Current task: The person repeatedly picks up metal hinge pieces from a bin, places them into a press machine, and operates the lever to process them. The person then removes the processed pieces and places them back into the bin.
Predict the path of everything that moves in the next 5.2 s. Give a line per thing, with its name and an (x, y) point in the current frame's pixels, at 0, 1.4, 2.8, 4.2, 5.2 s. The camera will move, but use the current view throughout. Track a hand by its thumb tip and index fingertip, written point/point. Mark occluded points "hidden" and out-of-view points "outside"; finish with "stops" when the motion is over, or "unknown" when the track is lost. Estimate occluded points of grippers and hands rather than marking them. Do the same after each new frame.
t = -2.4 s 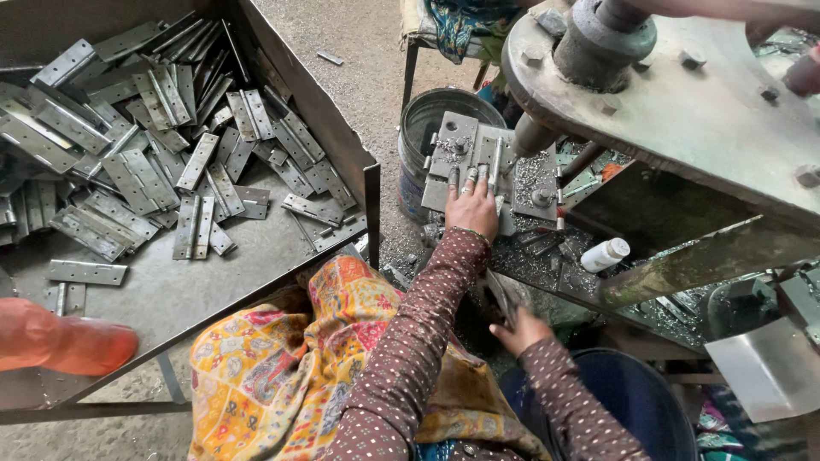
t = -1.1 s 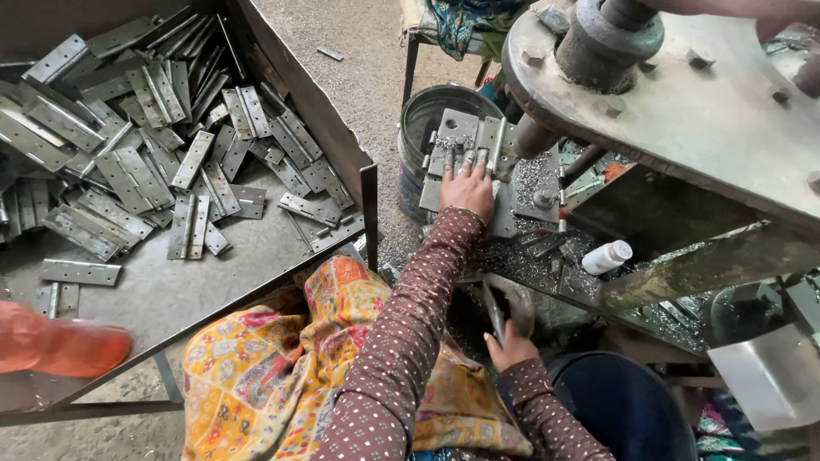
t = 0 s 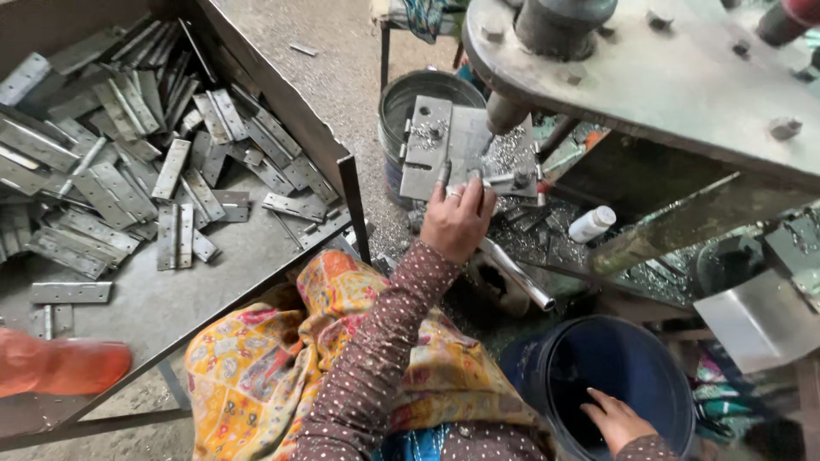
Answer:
metal press lever handle: (523, 282) (504, 258) (488, 292) (502, 271) (497, 291)
steel hinge: (493, 183) (459, 183) (470, 175) (473, 142) (468, 131)
left hand: (497, 195)/(488, 188) (450, 206)/(440, 194) (462, 215)/(459, 194) (467, 187)/(465, 171) (457, 194)/(457, 180)
right hand: (599, 400)/(580, 366) (494, 275)/(519, 255) (481, 313)/(497, 301) (495, 299)/(518, 288) (487, 317)/(506, 312)

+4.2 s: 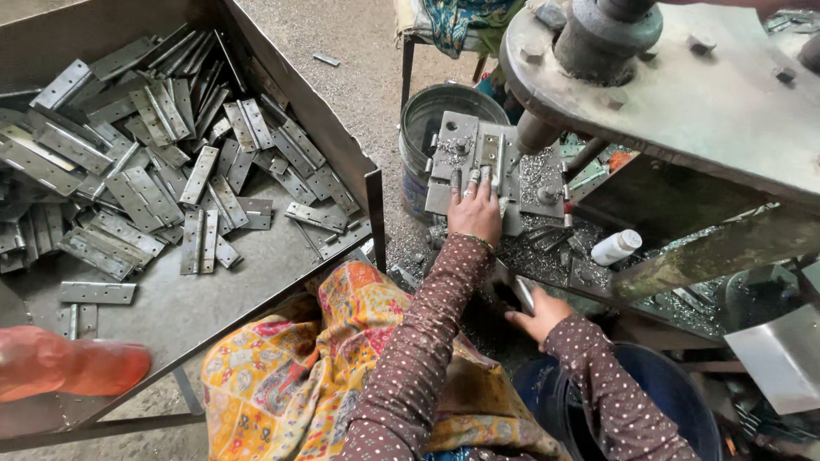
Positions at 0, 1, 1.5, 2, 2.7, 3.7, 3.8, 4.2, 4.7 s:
metal press lever handle: (520, 293) (513, 312) hidden hidden (515, 303) (522, 298) (509, 307) (519, 308) (504, 307)
steel hinge: (199, 241) (199, 241) (170, 258) (192, 241) (452, 208) (490, 179) (490, 178) (490, 182) (489, 166)
left hand: (490, 209)/(489, 192) (481, 215)/(480, 201) (197, 247)/(164, 241) (191, 258)/(166, 248) (465, 229)/(441, 203) (486, 220)/(482, 205) (485, 216)/(481, 201) stops
right hand: (513, 322)/(537, 312) (503, 339)/(522, 334) unknown

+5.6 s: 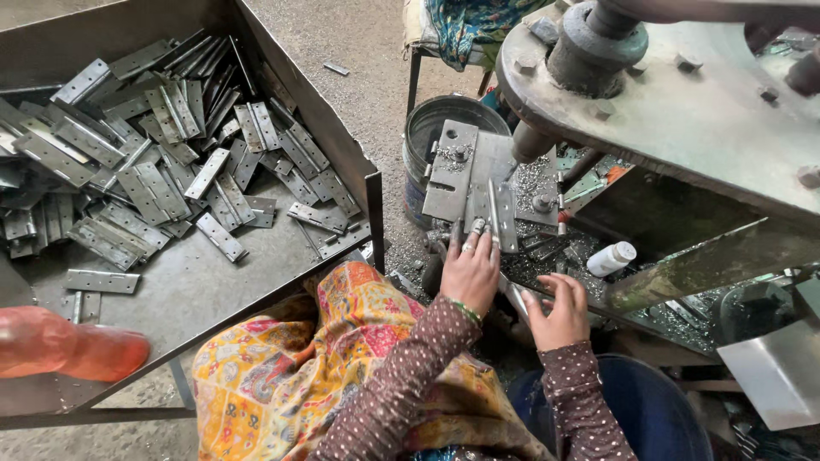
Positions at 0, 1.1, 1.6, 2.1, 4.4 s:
metal press lever handle: (518, 298) (522, 294) (500, 304) (500, 310) (517, 290)
steel hinge: (493, 215) (497, 206) (493, 181) (490, 174) (499, 144)
steel hinge: (220, 237) (220, 237) (220, 237) (220, 237) (207, 225)
left hand: (492, 258)/(489, 234) (483, 232)/(482, 212) (488, 220)/(484, 199) (485, 204)/(482, 191) (204, 240)/(182, 234)
right hand: (526, 290)/(543, 274) (531, 292)/(546, 277) (490, 332)/(508, 318) (492, 331)/(510, 319) (528, 282)/(540, 272)

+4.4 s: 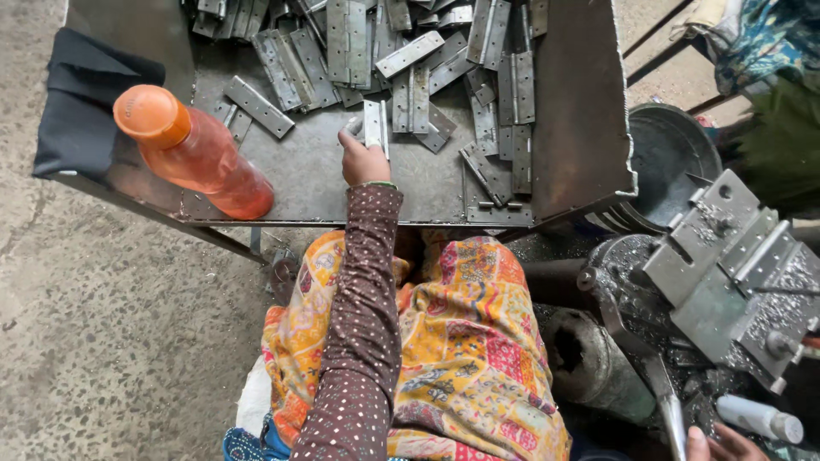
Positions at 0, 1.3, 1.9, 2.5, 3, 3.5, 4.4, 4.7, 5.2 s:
metal press lever handle: (670, 416) (606, 397) (626, 409) (596, 394) (614, 400) (643, 405) (700, 450) stops
steel hinge: (374, 128) (783, 331) (774, 303) (762, 305) (771, 281) (784, 260) (750, 377) (715, 288) (727, 310)
left hand: (366, 144)/(348, 125) (711, 325)/(720, 300) (711, 316)/(717, 294) (705, 319)/(716, 299) (723, 312)/(727, 294) (726, 297)/(726, 283) (725, 382)/(738, 368) (754, 336)/(768, 319) (705, 341)/(707, 311)
right hand: (692, 419)/(713, 417) (586, 416)/(615, 416) (606, 420)/(629, 431) (579, 407)/(605, 410) (596, 418)/(625, 421) (612, 422)/(640, 426) (727, 449)/(784, 459) (720, 448)/(768, 458) (697, 442)/(738, 443)

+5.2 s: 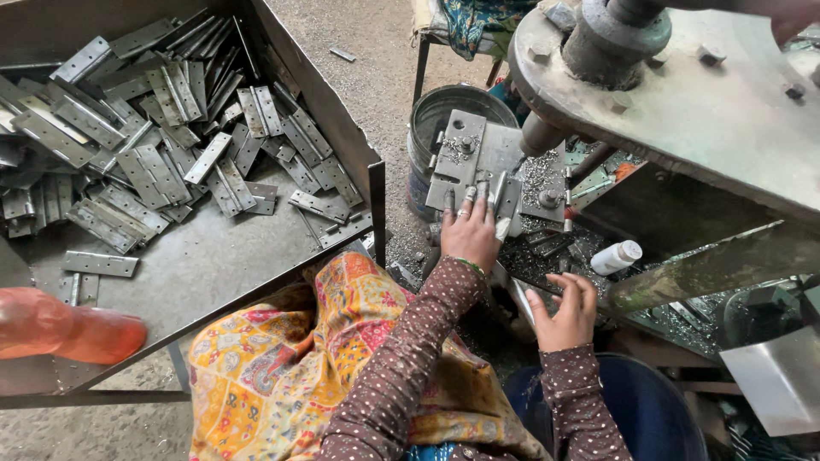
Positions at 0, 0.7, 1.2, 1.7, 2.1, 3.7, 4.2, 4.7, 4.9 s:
metal press lever handle: (521, 300) (519, 294) (509, 307) (503, 306) (507, 306) (544, 294) (533, 298) (521, 272) (519, 274)
steel hinge: (498, 196) (498, 176) (498, 181) (503, 158) (505, 142) (490, 144) stops
steel hinge: (208, 158) (208, 158) (208, 158) (208, 158) (208, 158) hidden (214, 196) (229, 222) (225, 224)
steel hinge: (231, 188) (231, 188) (231, 188) (231, 188) (231, 188) hidden (245, 199) (243, 221) (243, 221)
left hand: (489, 224)/(484, 204) (491, 209)/(488, 192) (488, 215)/(488, 197) (494, 214)/(492, 196) (494, 185)/(493, 173) unknown
right hand: (528, 296)/(549, 278) (505, 323)/(530, 308) (500, 331)/(528, 313) (494, 338)/(520, 319) (499, 330)/(526, 313) (543, 330)/(551, 316) (563, 282)/(561, 281) (523, 291)/(545, 273) (520, 292)/(543, 276)

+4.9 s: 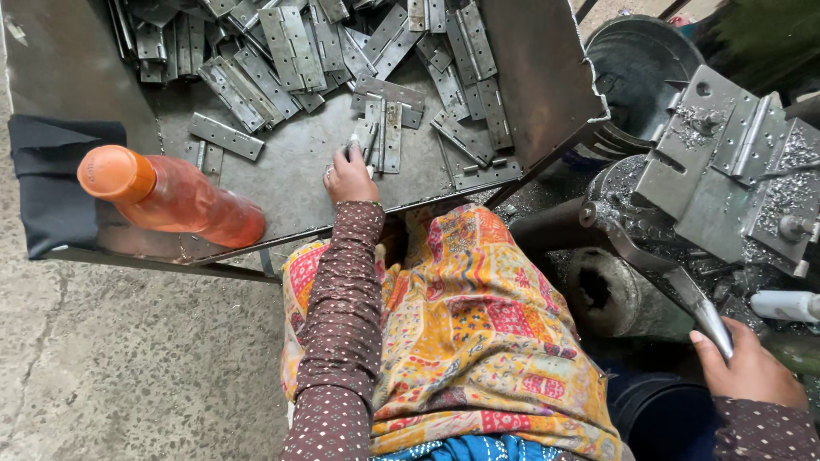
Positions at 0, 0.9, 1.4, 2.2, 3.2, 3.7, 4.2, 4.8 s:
metal press lever handle: (705, 316) (694, 324) (688, 339) (644, 321) (624, 328) (621, 327) (613, 334) (715, 370)
steel hinge: (361, 141) (490, 170) (773, 253) (757, 222) (763, 211) (789, 182) (783, 167) (765, 297)
left hand: (362, 169)/(351, 141) (482, 196)/(473, 172) (708, 280)/(726, 249) (682, 251)/(688, 230) (685, 244)/(691, 221) (699, 235)/(701, 217) (710, 204)/(710, 190) (702, 321)/(710, 283)
right hand: (697, 338)/(731, 327) (679, 340)/(689, 320) (671, 341)/(691, 326) (618, 343)/(653, 334) (606, 353)/(639, 347) (598, 352)/(630, 345) (598, 355)/(630, 348) (739, 354)/(781, 349)

